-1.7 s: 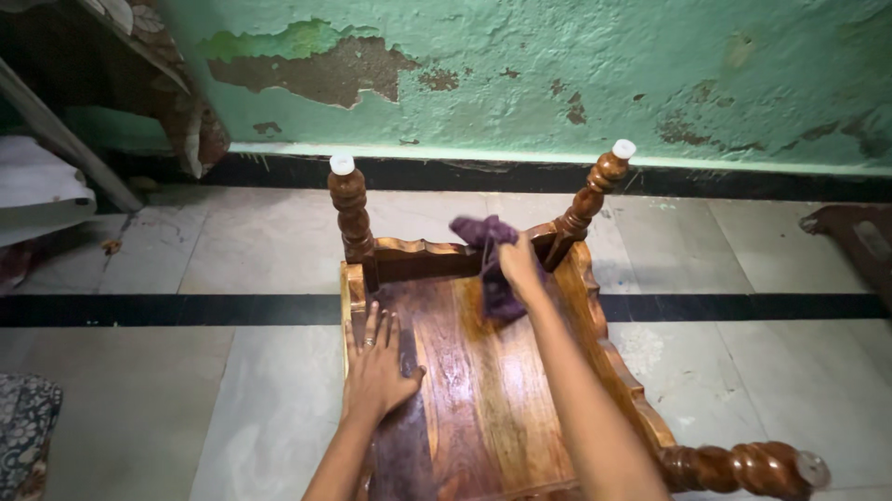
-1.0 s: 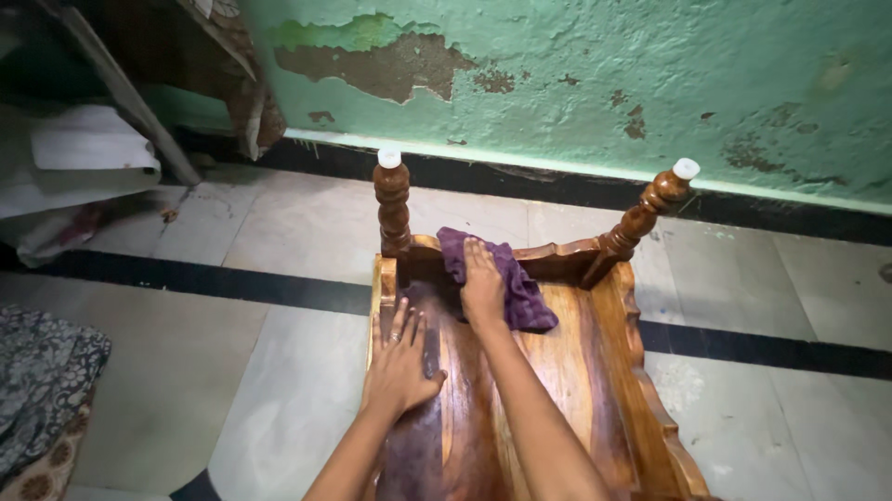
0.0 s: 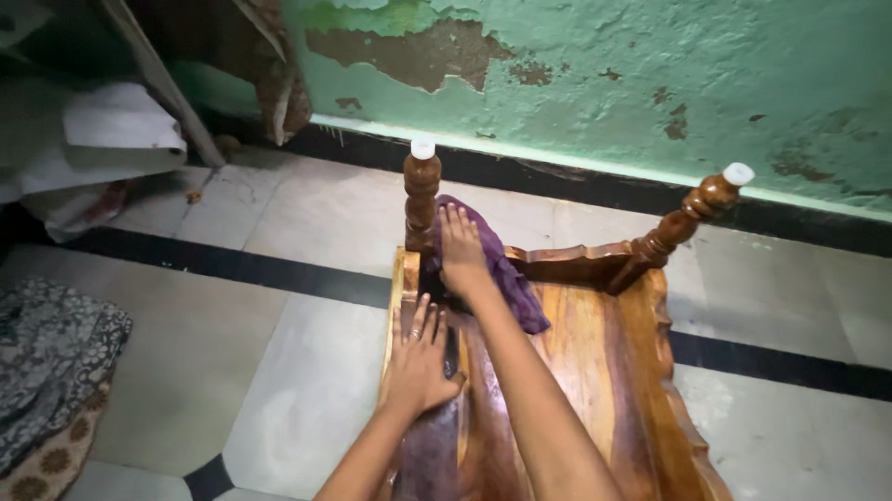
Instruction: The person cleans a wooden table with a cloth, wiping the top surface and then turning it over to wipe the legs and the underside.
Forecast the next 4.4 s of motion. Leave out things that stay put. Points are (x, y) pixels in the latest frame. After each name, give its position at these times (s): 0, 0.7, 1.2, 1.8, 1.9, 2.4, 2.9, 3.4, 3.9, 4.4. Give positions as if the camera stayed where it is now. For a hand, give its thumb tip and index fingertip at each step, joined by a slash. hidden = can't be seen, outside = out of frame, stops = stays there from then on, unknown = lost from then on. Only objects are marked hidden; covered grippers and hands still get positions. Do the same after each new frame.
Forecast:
purple cloth: (488, 267) (431, 273) (449, 311) (446, 336) (447, 338) (454, 354) (439, 370) (435, 402) (446, 416) (434, 423)
left hand: (462, 378)/(438, 311) (419, 408)/(405, 360) (414, 406)/(373, 354) (420, 416)/(406, 405) (416, 419)/(410, 414) (405, 423)/(402, 399) (411, 417)/(417, 406) (415, 430)/(415, 413) (404, 403)/(416, 400) (399, 396)/(427, 402)
right hand: (444, 257)/(442, 208) (424, 293)/(399, 258) (442, 345)/(414, 307) (429, 370)/(403, 348) (442, 383)/(405, 354) (477, 388)/(449, 356) (428, 421)/(399, 390) (451, 428)/(411, 409) (445, 487)/(438, 459) outside/(405, 470)

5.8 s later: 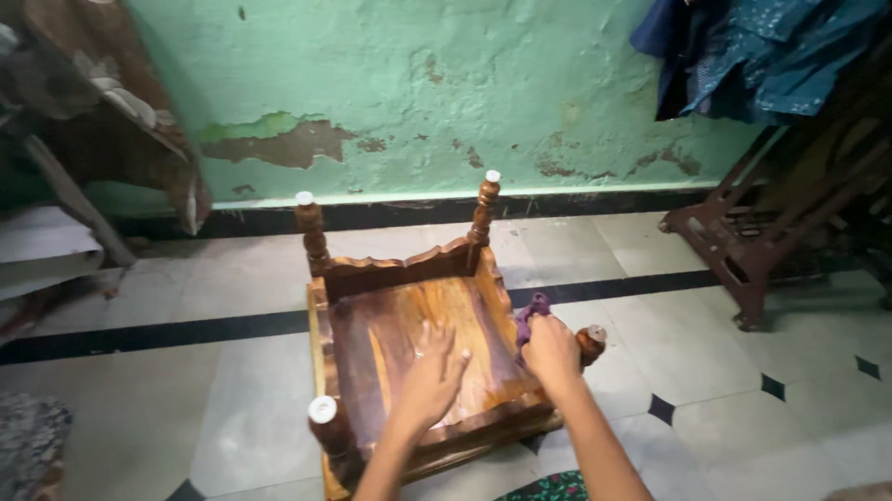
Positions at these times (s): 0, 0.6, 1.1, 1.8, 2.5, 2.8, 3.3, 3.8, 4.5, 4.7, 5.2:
purple cloth: (530, 317) (541, 345) (527, 337) (541, 343) (526, 330) (540, 337) (498, 267) (504, 288) (529, 321) (540, 334) (504, 302)
left hand: (467, 354)/(449, 325) (408, 421)/(398, 384) (402, 417)/(395, 383) (409, 416)/(399, 376) (409, 419)/(402, 381) (408, 418)/(401, 383) (405, 421)/(400, 387) (405, 417)/(397, 376) (411, 412)/(407, 384) (412, 421)/(404, 384) (399, 402)/(397, 382)
right hand: (533, 338)/(534, 332) (505, 339)/(520, 329) (496, 320)/(512, 297) (503, 342)/(513, 333) (498, 330)/(506, 308) (500, 330)/(503, 333) (482, 260)/(489, 241) (486, 281)/(493, 261) (504, 320)/(512, 313) (508, 321)/(516, 319) (485, 307)/(491, 278)

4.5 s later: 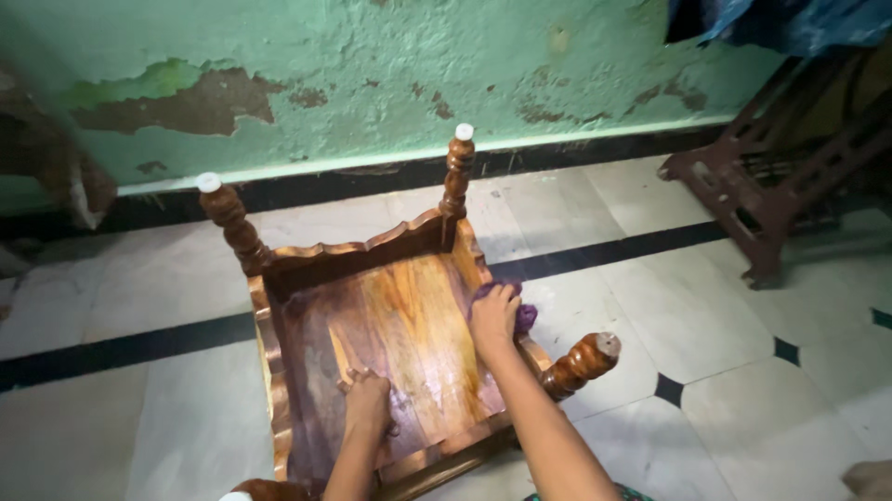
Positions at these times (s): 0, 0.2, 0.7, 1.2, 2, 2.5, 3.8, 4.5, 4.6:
wooden table: (385, 348) (385, 348) (385, 348) (385, 348) (385, 348) (385, 348) (400, 355) (350, 367) (337, 373)
purple cloth: (510, 306) (524, 320) (481, 287) (522, 333) (530, 347) (546, 338) (565, 307) (485, 378) (458, 385)
left hand: (384, 420)/(378, 388) (386, 430)/(373, 389) (370, 410)/(367, 387) (369, 399)/(365, 384) (383, 419)/(358, 369) (376, 405)/(365, 377) (520, 407)/(503, 395) (397, 416)/(395, 426) (366, 403)/(361, 419)
right hand: (483, 308)/(491, 298) (487, 309)/(495, 303) (460, 294)/(465, 260) (489, 325)/(499, 310) (483, 365)/(498, 354) (499, 341)/(504, 334) (600, 281)/(572, 282) (519, 370)/(495, 358) (499, 368)/(473, 360)

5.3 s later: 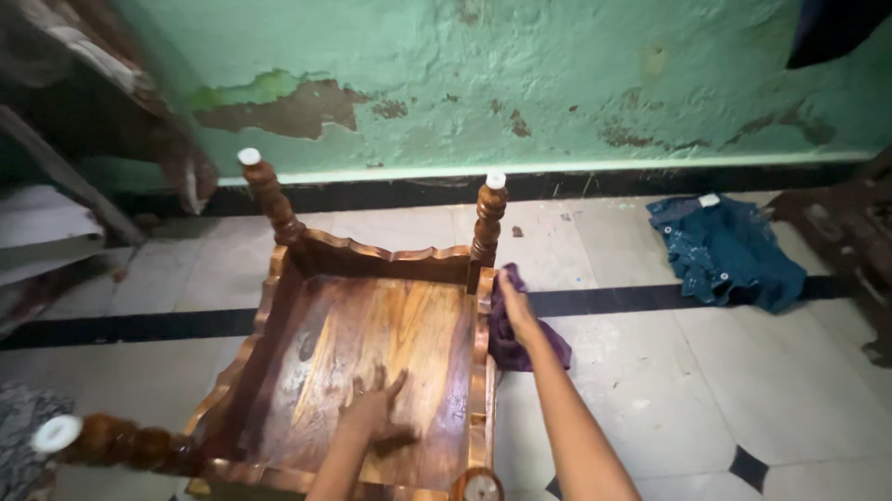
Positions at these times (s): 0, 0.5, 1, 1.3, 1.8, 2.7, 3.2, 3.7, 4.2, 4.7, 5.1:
wooden table: (369, 373) (369, 373) (369, 373) (369, 373) (369, 373) (369, 373) (369, 373) (376, 373) (387, 322) stops
purple cloth: (523, 334) (541, 379) (536, 339) (540, 326) (547, 436) (540, 321) (550, 468) (556, 439) (580, 389) (584, 453) (504, 452)
left hand: (411, 440)/(405, 371) (402, 463)/(407, 369) (403, 459)/(415, 368) (403, 457)/(417, 367) (409, 458)/(420, 369) (407, 461)/(420, 368) (427, 433)/(420, 407) (435, 500)/(427, 470) (483, 410)/(471, 392) (422, 403)/(406, 352) (256, 448)/(203, 432)
right hand: (505, 272)/(499, 284) (497, 364)/(510, 354) (493, 320)/(507, 293) (495, 313)/(499, 285) (485, 428)/(501, 389) (495, 308)/(501, 278) (484, 453)/(492, 408) (495, 401)/(504, 370) (529, 365)/(531, 343) (525, 420)/(547, 387) (442, 420)/(462, 390)

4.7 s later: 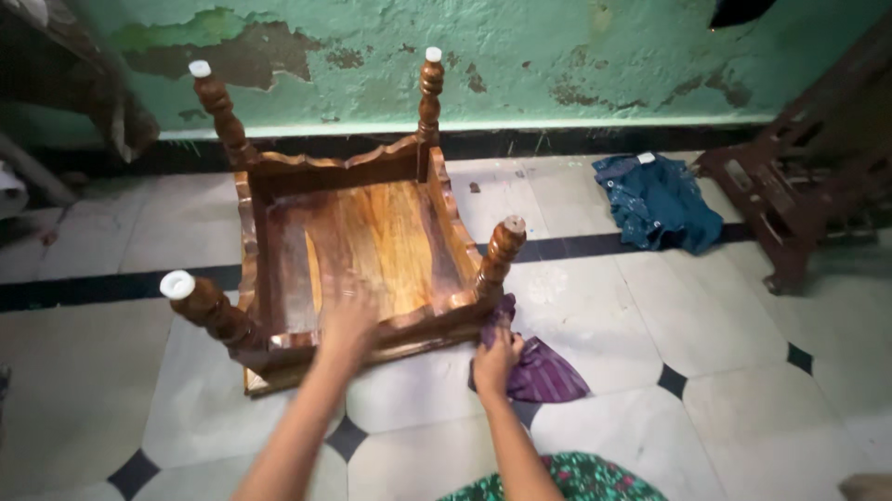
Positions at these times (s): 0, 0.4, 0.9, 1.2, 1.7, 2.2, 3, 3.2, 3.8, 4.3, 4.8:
wooden table: (357, 257) (357, 257) (357, 257) (357, 257) (357, 257) (357, 257) (357, 257) (357, 257) (372, 248) (400, 258) (409, 263)
purple cloth: (534, 366) (466, 370) (334, 410) (383, 379) (532, 332) (485, 358) (226, 330) (248, 314) (248, 351) (281, 339) (257, 306)
left hand: (391, 326)/(373, 282) (236, 365)/(186, 344) (273, 358)/(246, 328) (277, 373)/(260, 345) (273, 380)/(263, 352) (266, 376)/(270, 357) (201, 333)/(210, 323) (193, 333)/(214, 313) (234, 344)/(249, 338) (267, 333)/(284, 328) (283, 258)/(290, 253)
right hand: (483, 346)/(501, 314) (408, 349)/(425, 322) (258, 395)/(264, 381) (333, 403)/(315, 383) (534, 356)/(501, 325) (428, 353)/(441, 322) (197, 344)/(203, 302) (160, 358)/(144, 309) (263, 239)/(262, 245) (379, 290)/(384, 298) (381, 316)/(388, 327)

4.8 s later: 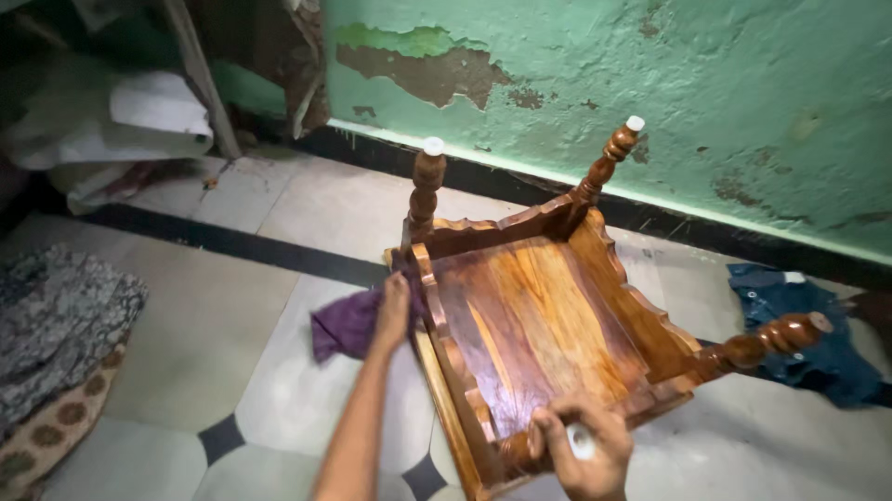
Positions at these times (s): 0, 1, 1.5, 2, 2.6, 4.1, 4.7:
wooden table: (527, 327) (527, 327) (527, 327) (527, 327) (527, 327) (574, 390) (549, 350)
purple cloth: (357, 320) (370, 384) (390, 455) (348, 298) (364, 369) (666, 441) (624, 451)
left hand: (397, 282)/(400, 276) (434, 372)/(418, 348) (456, 431)/(441, 403) (408, 272)/(399, 259) (432, 356)/(410, 333) (574, 487)/(527, 399) (543, 395)/(524, 391)
right hand: (540, 411)/(543, 425) (533, 390)/(532, 409) (532, 394)/(534, 421) (555, 416)/(554, 424) (541, 403)/(538, 417) (687, 440)/(684, 396) (587, 447)/(562, 414)

